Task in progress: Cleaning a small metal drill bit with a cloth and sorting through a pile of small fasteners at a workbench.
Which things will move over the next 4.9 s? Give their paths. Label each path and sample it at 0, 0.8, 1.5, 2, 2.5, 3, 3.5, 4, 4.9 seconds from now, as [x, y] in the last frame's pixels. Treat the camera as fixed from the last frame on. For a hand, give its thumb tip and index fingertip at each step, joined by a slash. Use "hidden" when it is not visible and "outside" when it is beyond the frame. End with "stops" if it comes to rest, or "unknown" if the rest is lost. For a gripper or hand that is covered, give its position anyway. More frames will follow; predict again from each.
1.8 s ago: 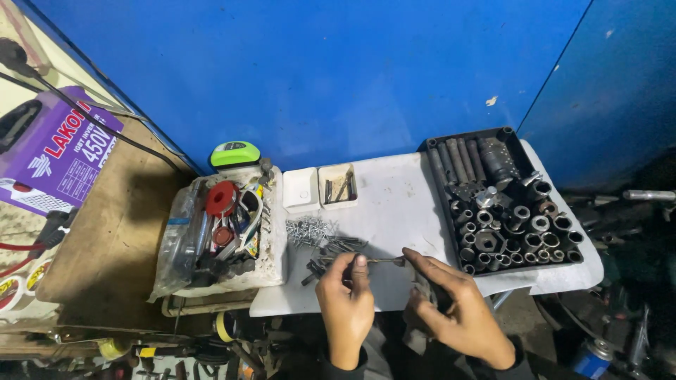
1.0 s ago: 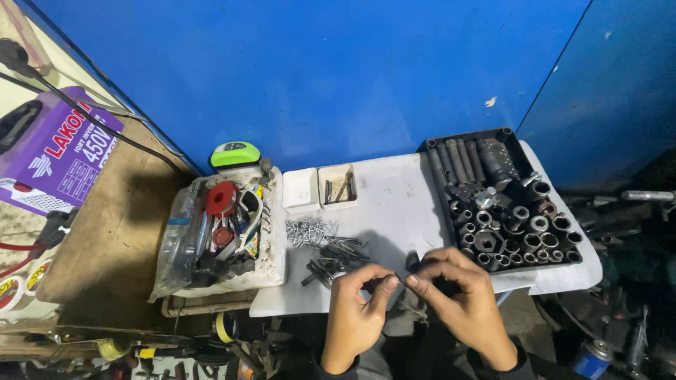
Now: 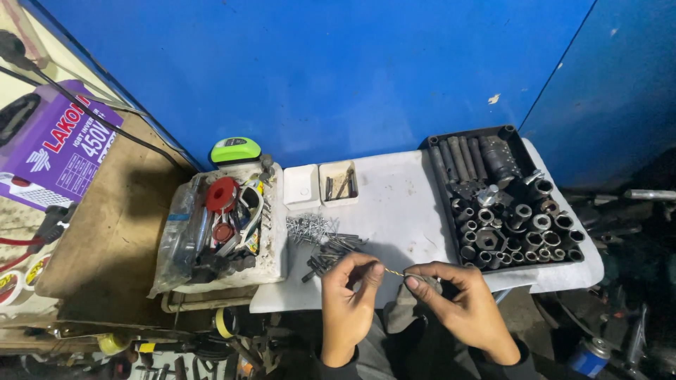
grey cleaning cloth: [410, 301] [429, 296] [416, 317] [410, 294] [402, 306] [424, 292] [420, 292] [421, 290] [405, 290]
small gold-tinted drill bit: [393, 272] [387, 279] [382, 280] [384, 276] [380, 284] [315, 215] [339, 192] stops
left hand: [384, 267]/[383, 269] [397, 261]/[407, 259] [394, 296]/[397, 289] [385, 277]/[385, 283] [379, 269]/[377, 298] [310, 227]/[311, 224] [337, 212]/[331, 207] [343, 279]/[351, 274] [363, 269]/[366, 259]
right hand: [411, 285]/[407, 277] [425, 290]/[428, 286] [409, 287]/[410, 273] [414, 278]/[412, 266] [401, 293]/[400, 284] [428, 278]/[425, 265] [421, 280]/[424, 270] [425, 276]/[426, 261] [412, 279]/[410, 269]

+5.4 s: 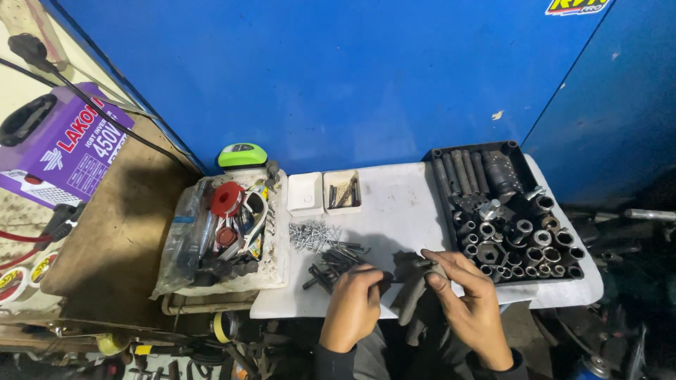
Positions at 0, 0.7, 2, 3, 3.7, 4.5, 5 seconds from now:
grey cleaning cloth: [414, 292] [419, 303] [420, 305] [412, 309] [397, 316] [411, 301] [417, 294]
long dark twist drill bit: [389, 279] [399, 279] [402, 276] [388, 277] [396, 282] [395, 287] [392, 277]
left hand: [376, 290]/[382, 283] [389, 282]/[390, 282] [390, 276]/[388, 275] [374, 264]/[364, 284] [394, 272]/[394, 274] [387, 305]/[389, 302] [383, 281]/[384, 286]
right hand: [425, 278]/[420, 255] [415, 288]/[413, 280] [418, 283]/[414, 276] [408, 287]/[403, 282] [398, 299]/[395, 291] [406, 296]/[411, 279] [418, 288]/[419, 266]

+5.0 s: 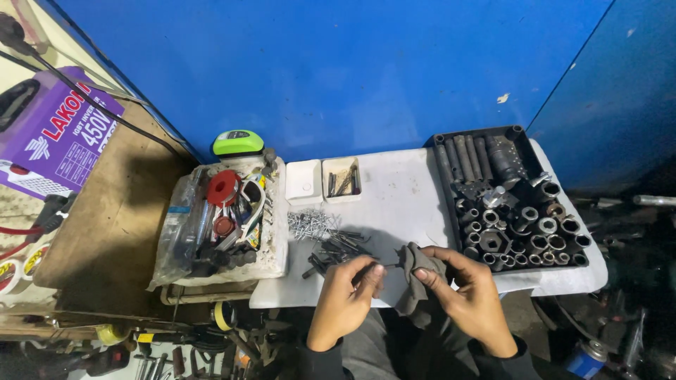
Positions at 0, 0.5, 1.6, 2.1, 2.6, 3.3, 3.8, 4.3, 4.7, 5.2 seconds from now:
grey cleaning cloth: [417, 283] [422, 305] [417, 292] [441, 276] [434, 288] [451, 335] [426, 324] [425, 323] [435, 319] [432, 318]
long dark twist drill bit: [392, 266] [397, 271] [390, 273] [381, 261] [382, 265] [407, 325] [398, 296] [395, 290] [386, 280] [395, 279]
left hand: [382, 270]/[384, 275] [388, 276]/[393, 271] [378, 258]/[372, 292] [355, 256]/[356, 278] [352, 260]/[351, 285] [389, 321]/[378, 344] [401, 313]/[404, 311] [391, 305]/[396, 301] [384, 293]/[381, 282] [391, 294]/[388, 283]
right hand: [418, 276]/[419, 255] [416, 279]/[408, 270] [410, 285]/[406, 273] [447, 268]/[441, 255] [450, 282]/[436, 263] [440, 334]/[434, 318] [409, 309]/[404, 299] [408, 310]/[402, 296] [418, 297]/[414, 285] [418, 297]/[411, 284]

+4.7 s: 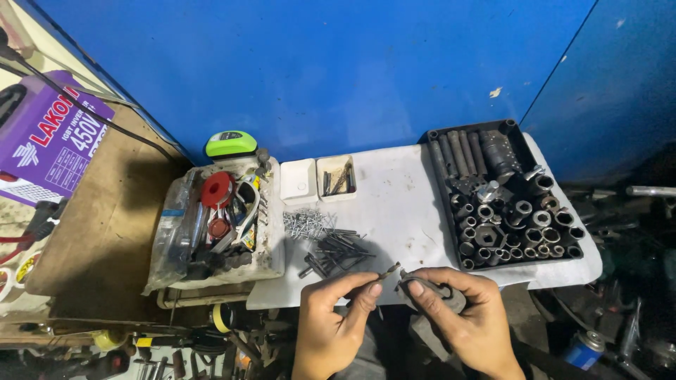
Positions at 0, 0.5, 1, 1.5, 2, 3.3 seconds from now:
grey cleaning cloth: [431, 315] [428, 314] [427, 315] [427, 314] [425, 311] [425, 294]
long dark twist drill bit: [381, 278] [391, 276] [395, 277] [396, 276] [397, 280] [381, 279]
left hand: [379, 290]/[376, 280] [387, 291]/[383, 281] [389, 293]/[386, 280] [389, 293]/[387, 281] [391, 296]/[387, 284] [362, 277]/[357, 287]

